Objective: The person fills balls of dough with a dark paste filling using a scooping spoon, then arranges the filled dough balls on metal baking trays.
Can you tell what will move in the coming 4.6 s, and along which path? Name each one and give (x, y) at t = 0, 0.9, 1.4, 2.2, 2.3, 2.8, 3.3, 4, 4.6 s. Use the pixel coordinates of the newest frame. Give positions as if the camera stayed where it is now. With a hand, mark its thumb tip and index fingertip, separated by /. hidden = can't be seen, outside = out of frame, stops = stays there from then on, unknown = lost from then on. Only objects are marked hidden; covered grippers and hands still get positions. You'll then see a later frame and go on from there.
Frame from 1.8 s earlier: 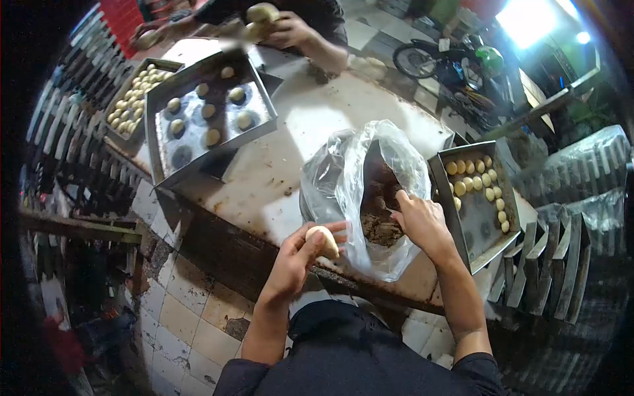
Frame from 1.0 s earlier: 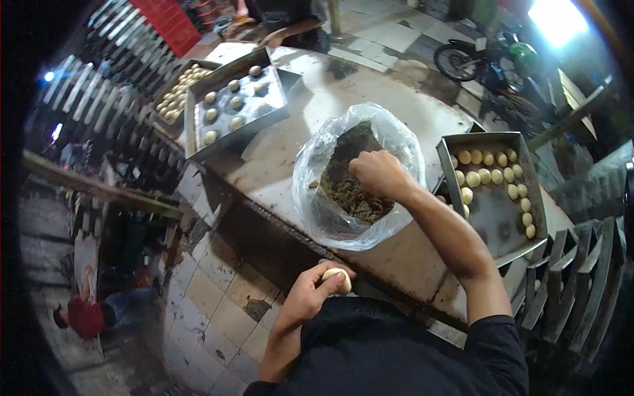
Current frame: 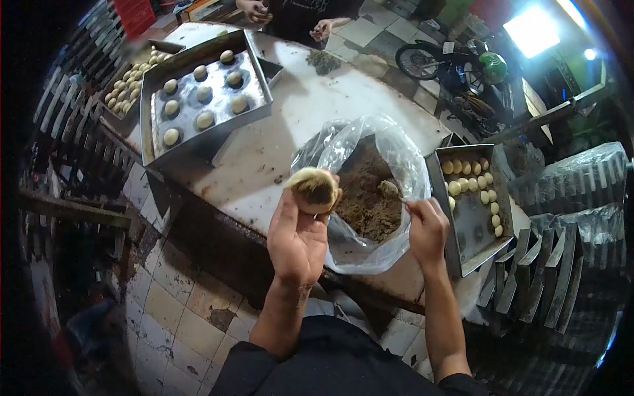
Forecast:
pale dough ball: (312, 188) (477, 369) hidden hidden hidden (557, 310) stops
pale dough ball: hidden (451, 223) (451, 223) (451, 223) (451, 223) (451, 223) hidden hidden (195, 252)
left hand: (286, 193)/(310, 173) (491, 391)/(498, 381) (501, 339)/(502, 332) (527, 332)/(529, 326) (523, 332)/(528, 323) (520, 312)/(522, 303) (452, 223)/(450, 209) (416, 317)/(416, 317) (191, 245)/(199, 240)
right hand: (415, 213)/(412, 209) (489, 384)/(495, 380) (499, 343)/(502, 339) (518, 332)/(515, 321) (517, 332)/(508, 324) (569, 322)/(567, 312) (543, 366)/(540, 360) (427, 322)/(426, 318) (373, 182)/(372, 176)

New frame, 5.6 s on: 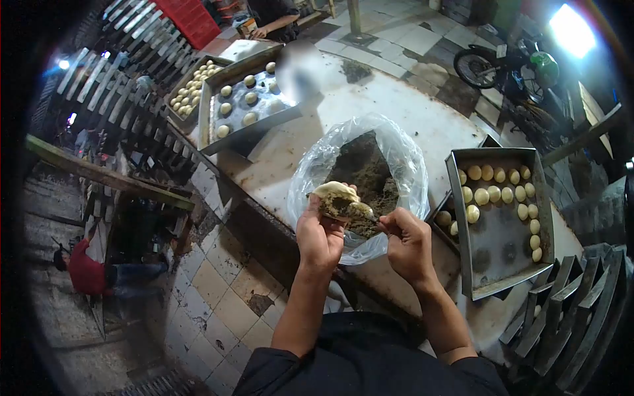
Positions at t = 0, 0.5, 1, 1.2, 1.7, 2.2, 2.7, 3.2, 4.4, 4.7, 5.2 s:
metal spoon: (372, 219) (406, 206) (406, 206) hidden hidden hidden hidden hidden (386, 208) (360, 180) (367, 224)
pale dough ball: (337, 197) (325, 299) (357, 376) outside outside outside hidden (573, 369) stops
pale dough ball: (535, 242) (535, 242) (535, 242) (535, 242) (535, 242) (535, 242) (535, 242) (537, 243) (307, 282) (253, 232) (327, 291)
left hand: (313, 193)/(334, 185) (304, 317)/(317, 297) outside/(348, 394) outside outside outside (556, 383)/(564, 372) (535, 247)/(531, 231) (301, 276)/(316, 277) (253, 227)/(258, 234) (326, 293)/(334, 293)
right hand: (386, 221)/(389, 222) (314, 334)/(315, 303) outside outside outside outside unknown

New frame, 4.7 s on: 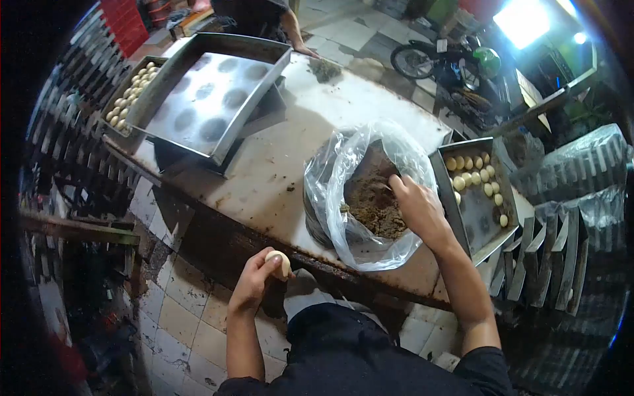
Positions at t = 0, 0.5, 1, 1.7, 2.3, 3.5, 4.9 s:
metal spoon: (387, 186) (389, 210) (389, 235) (382, 195) stops
pale dough ball: (278, 263) (385, 300) (434, 285) (422, 278) (499, 354) hidden hidden
pale dough ball: (453, 199) (453, 199) (453, 199) (453, 199) (453, 199) (453, 199) (417, 305)
left hand: (282, 258)/(287, 264) (391, 301)/(390, 298) (423, 274)/(425, 265) (410, 270)/(412, 254) (504, 364)/(508, 354) (520, 252)/(516, 251) (418, 304)/(420, 297)
right hand: (399, 196)/(399, 187) (382, 200)/(376, 197) (440, 274)/(439, 272) (431, 288)/(432, 263) (501, 361)/(508, 351) (519, 256)/(511, 248) (450, 289)/(446, 285)

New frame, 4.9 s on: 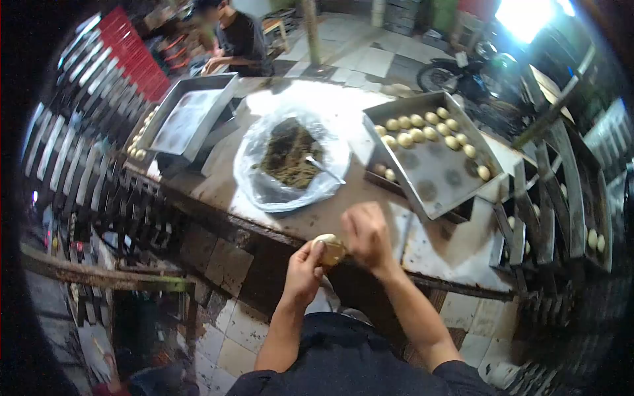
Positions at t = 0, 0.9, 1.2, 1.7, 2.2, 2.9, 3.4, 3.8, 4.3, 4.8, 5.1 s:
metal spoon: (324, 169) (293, 157) (291, 154) (331, 157) (331, 157) (331, 157) (331, 157) (331, 157) (331, 157) (331, 157) (299, 145)
pale dough ball: (329, 248) (241, 145) (261, 137) (342, 235) (493, 321) (465, 247) (465, 259) (472, 257) (587, 192) hidden hidden
pale dough ball: (416, 136) (416, 136) (416, 136) (416, 136) (416, 136) (416, 136) (422, 134) (479, 203) (485, 270) (343, 221) (207, 196)
left hand: (321, 242)/(330, 238) (229, 137)/(240, 134) (236, 127)/(258, 122) (345, 257)/(341, 219) (505, 339)/(509, 319) (464, 205)/(470, 191) (425, 135)/(421, 130) (482, 196)/(481, 194) (497, 274)/(490, 256) (335, 214)/(347, 211) (195, 193)/(208, 187)
right hand: (347, 219)/(350, 218) (281, 140)/(284, 141) (287, 145)/(282, 138) (347, 254)/(339, 213) (503, 337)/(512, 324) (462, 241)/(468, 239) (468, 250)/(472, 247) (476, 257)/(484, 250) (595, 194)/(593, 188) (352, 191)/(356, 187) (315, 147)/(312, 140)

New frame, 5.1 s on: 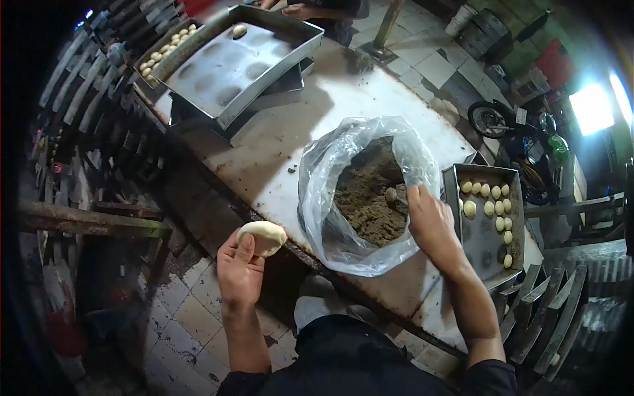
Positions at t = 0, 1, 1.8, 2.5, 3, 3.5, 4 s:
metal spoon: (398, 198) (405, 204) (442, 241) (473, 276) hidden hidden hidden
pale dough ball: (262, 238) (336, 196) outside (464, 338) (481, 355) (516, 390) (565, 334)
left hand: (247, 234)/(266, 226) (307, 198)/(330, 185) outside (479, 345)/(485, 333) (500, 353)/(493, 351) outside (521, 335)/(532, 323)
right hand: (414, 209)/(415, 200) (413, 223)/(410, 220) outside (479, 343)/(486, 337) (493, 356)/(496, 351) outside/(517, 383) (565, 346)/(576, 331)

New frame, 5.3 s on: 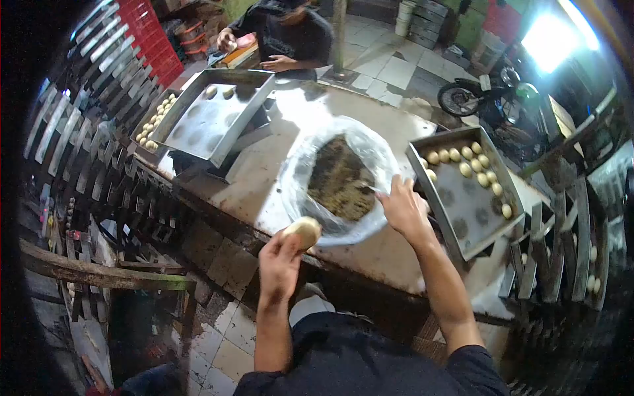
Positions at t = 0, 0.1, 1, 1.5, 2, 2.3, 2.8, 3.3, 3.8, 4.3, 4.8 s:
metal spoon: (371, 188) (367, 182) (359, 199) (375, 185) stops
pale dough ball: (302, 233) (252, 229) (347, 190) (363, 272) (414, 386) (466, 389) (522, 364) (570, 312) (601, 257) stops
pale dough ball: (466, 169) (466, 169) (466, 169) (466, 169) (466, 169) (466, 169) (466, 169) (466, 169) (466, 169) (466, 169) (489, 297)
left hand: (288, 234)/(298, 226) (239, 224)/(251, 220) (329, 189)/(345, 181) (385, 296)/(365, 260) outside/(414, 384) (470, 391)/(477, 379) (531, 358)/(523, 361) (562, 353)/(563, 346) (566, 268)/(567, 258) (470, 176)/(465, 163) (497, 302)/(492, 302)
right hand: (381, 193)/(397, 186) (373, 190)/(377, 182) (369, 197)/(369, 193) (397, 281)/(380, 256) (418, 392)/(422, 381) outside/(478, 395) (531, 363)/(533, 361) (560, 353)/(557, 342) (603, 267)/(605, 251) (607, 293)/(611, 278) (516, 316)/(515, 308)

